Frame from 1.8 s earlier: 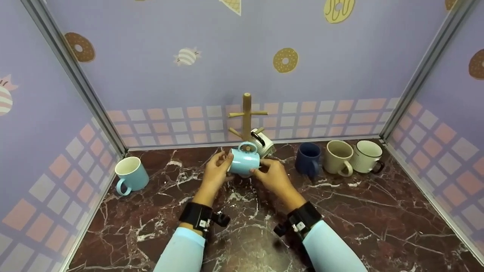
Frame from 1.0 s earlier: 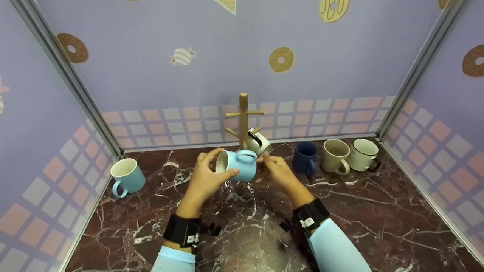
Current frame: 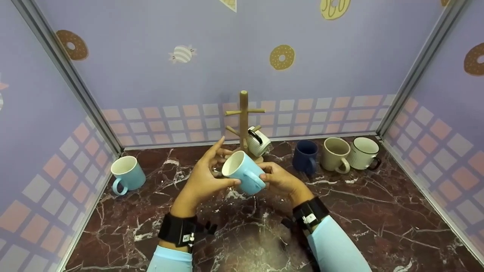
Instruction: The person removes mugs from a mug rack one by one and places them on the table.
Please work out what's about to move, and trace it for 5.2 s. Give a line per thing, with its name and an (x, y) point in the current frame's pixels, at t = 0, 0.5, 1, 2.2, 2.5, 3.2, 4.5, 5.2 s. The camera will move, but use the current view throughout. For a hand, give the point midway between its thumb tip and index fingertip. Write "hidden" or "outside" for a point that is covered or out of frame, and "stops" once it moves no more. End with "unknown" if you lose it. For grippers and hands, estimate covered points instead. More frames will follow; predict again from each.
light blue mug: (244, 172) (247, 168) (250, 158) (231, 150) (200, 148) (158, 167) (155, 171) (152, 173)
left hand: (229, 156) (225, 151) (233, 158) (217, 155) (188, 155) (153, 170) (150, 177) (137, 166)
right hand: (251, 172) (244, 170) (244, 160) (244, 154) (239, 159) (215, 187) (208, 202) (221, 183)

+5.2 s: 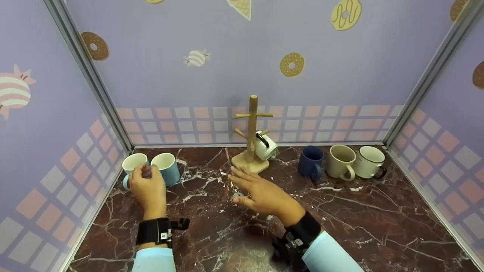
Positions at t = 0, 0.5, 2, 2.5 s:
left hand: (148, 162) (189, 145) (239, 154) (241, 156)
right hand: (228, 184) (254, 159) (270, 126) (254, 95)

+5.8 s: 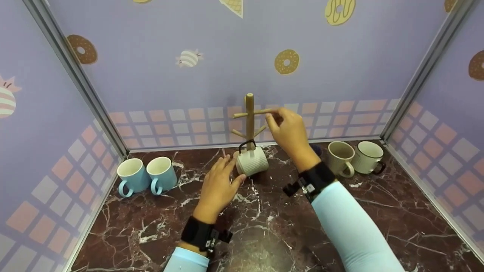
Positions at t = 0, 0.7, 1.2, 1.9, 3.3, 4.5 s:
white mug with black handle: (252, 161) (251, 161) (252, 161) (252, 159) (259, 175) (200, 162)

